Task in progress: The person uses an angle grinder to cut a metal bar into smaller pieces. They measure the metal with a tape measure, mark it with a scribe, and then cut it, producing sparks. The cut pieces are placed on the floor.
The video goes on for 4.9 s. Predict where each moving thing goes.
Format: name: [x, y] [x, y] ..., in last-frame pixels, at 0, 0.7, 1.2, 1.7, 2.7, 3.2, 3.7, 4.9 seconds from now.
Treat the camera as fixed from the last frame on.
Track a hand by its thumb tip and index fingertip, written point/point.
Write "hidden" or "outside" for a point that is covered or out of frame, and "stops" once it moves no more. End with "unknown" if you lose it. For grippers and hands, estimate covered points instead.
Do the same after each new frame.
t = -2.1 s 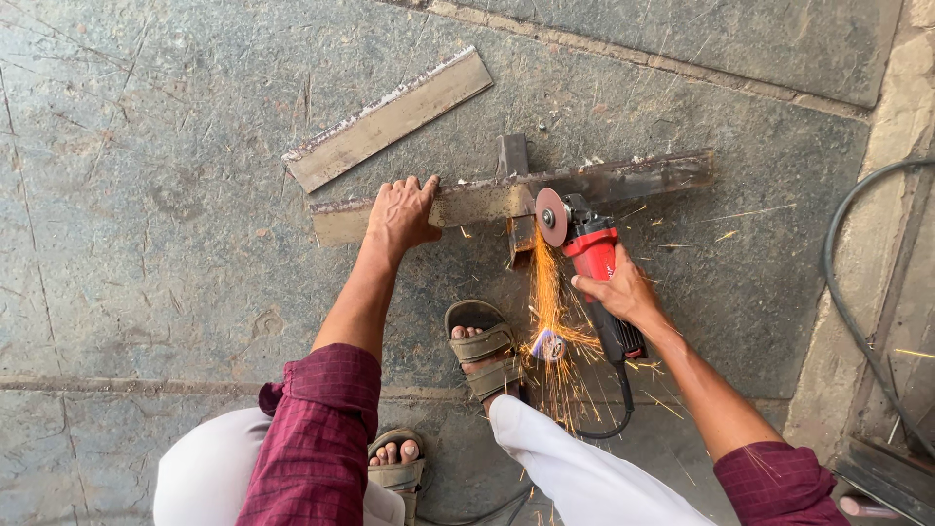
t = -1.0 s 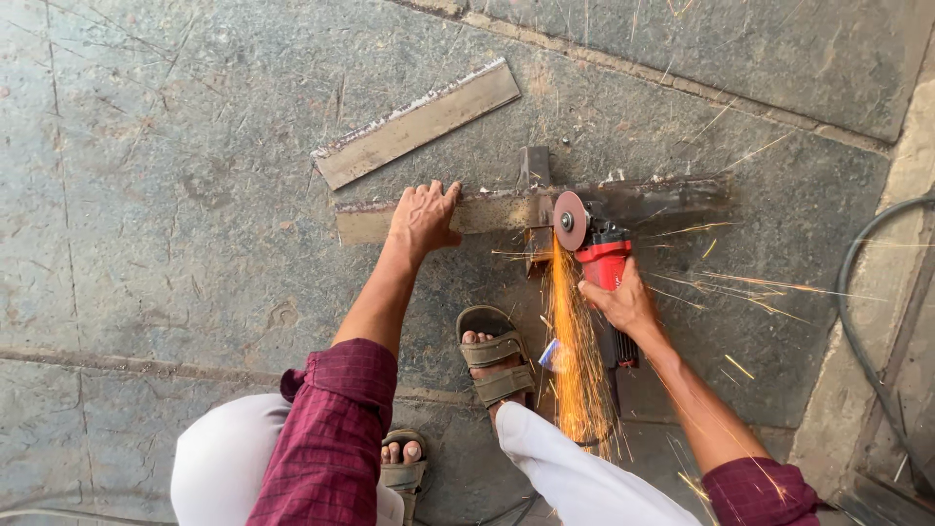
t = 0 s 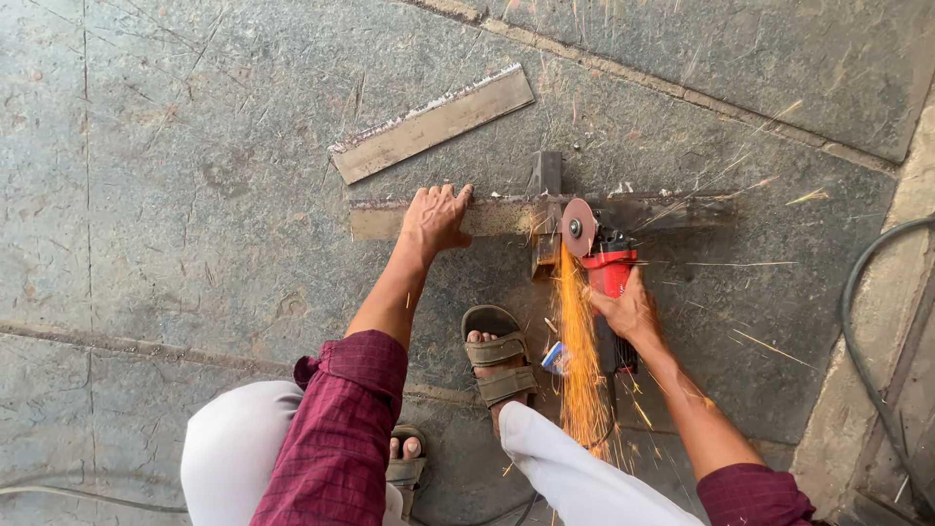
red angle grinder: [609, 275] [609, 271] [608, 271] [609, 268] [609, 265] [609, 261] [607, 261] [609, 252]
right hand: [582, 289]/[638, 259] [581, 286]/[641, 259] [580, 285]/[635, 257] [581, 283]/[637, 256] [582, 282]/[638, 252] [580, 278]/[640, 247] [575, 270]/[639, 241] [579, 265]/[638, 238]

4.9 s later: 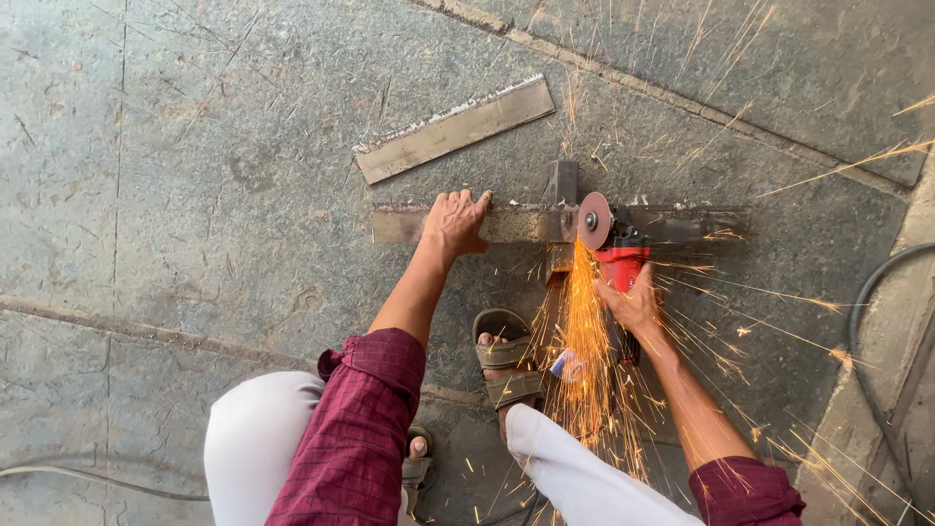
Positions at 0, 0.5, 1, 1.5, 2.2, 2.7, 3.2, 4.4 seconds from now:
red angle grinder: [622, 267] [621, 266] [621, 264] [621, 264] [620, 264] [619, 256] [624, 284] [715, 328]
left hand: [487, 252]/[489, 185] [488, 252]/[488, 184] [487, 251]/[488, 184] [486, 251]/[487, 182] [487, 249]/[489, 182] [486, 249]/[488, 181] [486, 252]/[488, 184] [649, 410]/[673, 389]
right hand: [592, 278]/[652, 254] [589, 278]/[651, 254] [590, 275]/[650, 249] [591, 277]/[649, 253] [591, 279]/[651, 251] [592, 274]/[640, 247] [597, 304]/[655, 274] [691, 331]/[676, 337]

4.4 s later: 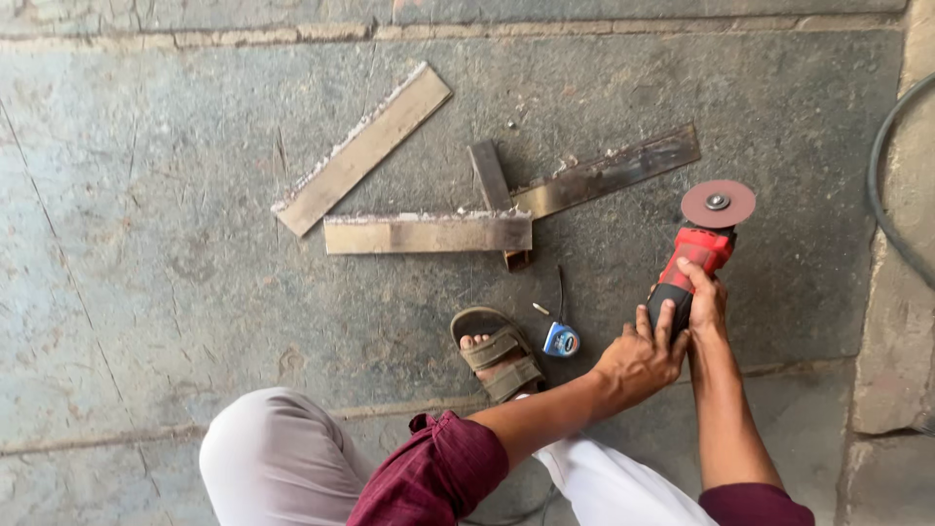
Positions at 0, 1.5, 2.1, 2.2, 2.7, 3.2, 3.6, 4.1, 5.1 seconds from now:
red angle grinder: [695, 257] [695, 290] stops
flat steel bar with dark tip: [428, 234] [424, 242] [369, 218] [377, 235] [397, 244] [391, 241] [397, 235] [396, 237] [401, 245]
small white chalk scribe: [541, 308] [541, 308] [561, 302] [562, 303] [519, 286] [464, 267] stops
left hand: [660, 354]/[680, 325] [390, 246]/[392, 247] [344, 218]/[349, 215] [349, 231]/[357, 232] [390, 248]/[345, 239] [439, 260]/[363, 234] [445, 257]/[371, 231] [450, 255]/[368, 231] [448, 255]/[363, 234]
right hand: [685, 260]/[674, 268] [675, 296]/[711, 293] [563, 308]/[566, 297] [566, 308]/[568, 297] [523, 292]/[523, 281] [469, 269]/[468, 261] stops

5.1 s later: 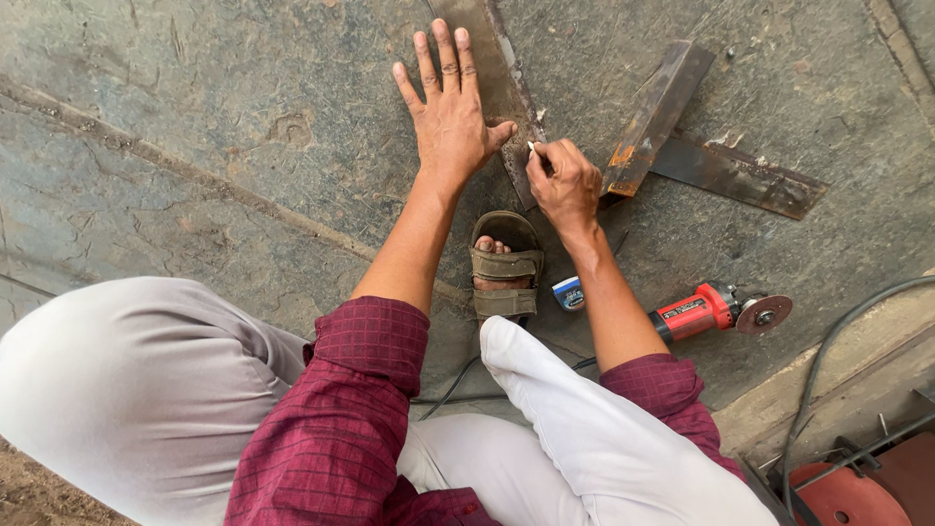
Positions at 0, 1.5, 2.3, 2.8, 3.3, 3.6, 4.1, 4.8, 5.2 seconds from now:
small white chalk scribe: [532, 146] [529, 157] [530, 169] [537, 192] [541, 200] [536, 186] [542, 199] [533, 178] [526, 161]
left hand: [521, 123]/[456, 22] [511, 125]/[448, 26] stops
right hand: [534, 153]/[537, 151] [531, 163]/[537, 165] [531, 176]/[538, 178] [538, 195]/[545, 199] [542, 204]/[548, 207] [538, 194]/[547, 199] [544, 207]/[550, 208] [533, 183]/[539, 184] [528, 168]/[534, 171]

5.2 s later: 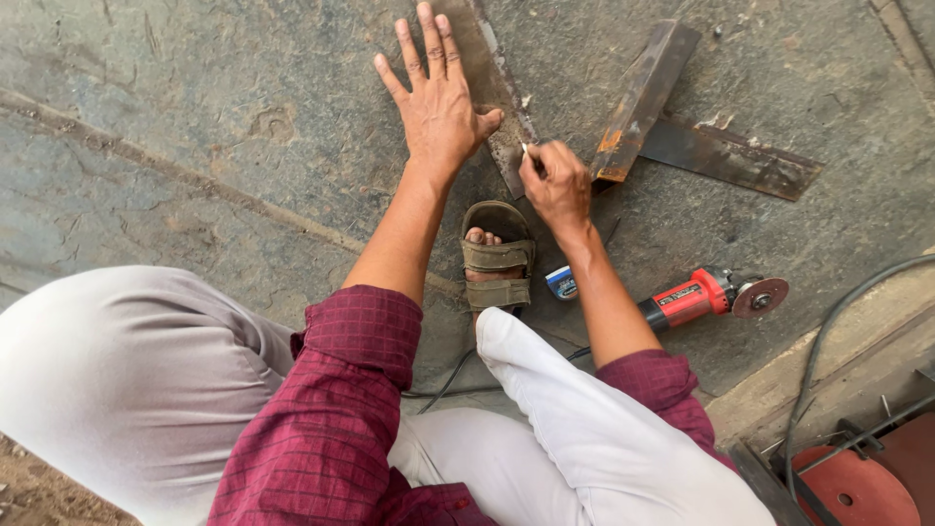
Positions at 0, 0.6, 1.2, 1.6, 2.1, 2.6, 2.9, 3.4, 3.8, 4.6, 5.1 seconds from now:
flat steel bar with dark tip: [476, 69] [475, 65] [466, 49] [463, 50] [462, 49] [465, 46] [468, 49] [477, 47] [481, 46] [488, 54] [479, 47]
small white chalk scribe: [526, 148] [517, 134] [516, 127] [524, 127] [527, 125] [519, 126] [520, 127] [531, 143] [543, 158] [554, 179] [551, 179]
left hand: [503, 111]/[436, 10] [502, 113]/[434, 11] [499, 115]/[432, 15] [499, 119]/[433, 19] [500, 119]/[435, 20] [504, 116]/[439, 15] [508, 115]/[442, 13] [512, 113]/[448, 9] stops
right hand: [528, 155]/[534, 158] [517, 137]/[523, 138] [516, 130]/[524, 130] [528, 126]/[532, 125] [532, 123]/[535, 122] [522, 127]/[527, 125] [522, 129]/[529, 128] [534, 146]/[541, 143] [541, 158]/[550, 154] [553, 184]/[562, 180] [555, 186]/[560, 179]

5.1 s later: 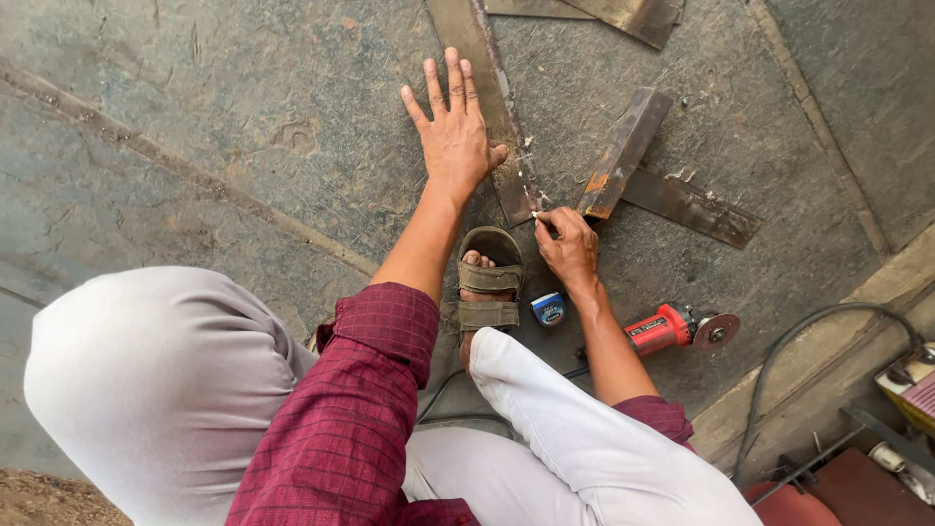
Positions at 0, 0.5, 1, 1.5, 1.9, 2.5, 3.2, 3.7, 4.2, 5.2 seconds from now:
flat steel bar with dark tip: [482, 95] [476, 95] [474, 95] [473, 96] [474, 99] [472, 99] [475, 100] [468, 99] [458, 95] outside
small white chalk scribe: [535, 216] [530, 217] [524, 196] [528, 214] [522, 195] [515, 175] [556, 148] hidden hidden hidden
left hand: [508, 151]/[460, 55] [504, 151]/[455, 56] [502, 150]/[455, 54] [502, 150]/[453, 55] [501, 150]/[453, 56] [501, 153]/[452, 59] [500, 157]/[452, 62] [493, 131]/[434, 73] [467, 85]/[409, 66] outside
right hand: [539, 223]/[543, 218] [534, 223]/[535, 216] [528, 202]/[529, 194] [533, 219]/[533, 213] [525, 198]/[526, 192] [517, 175]/[518, 168] [548, 140]/[548, 138] [562, 236]/[562, 225] [565, 283]/[562, 268] [552, 272]/[553, 259]

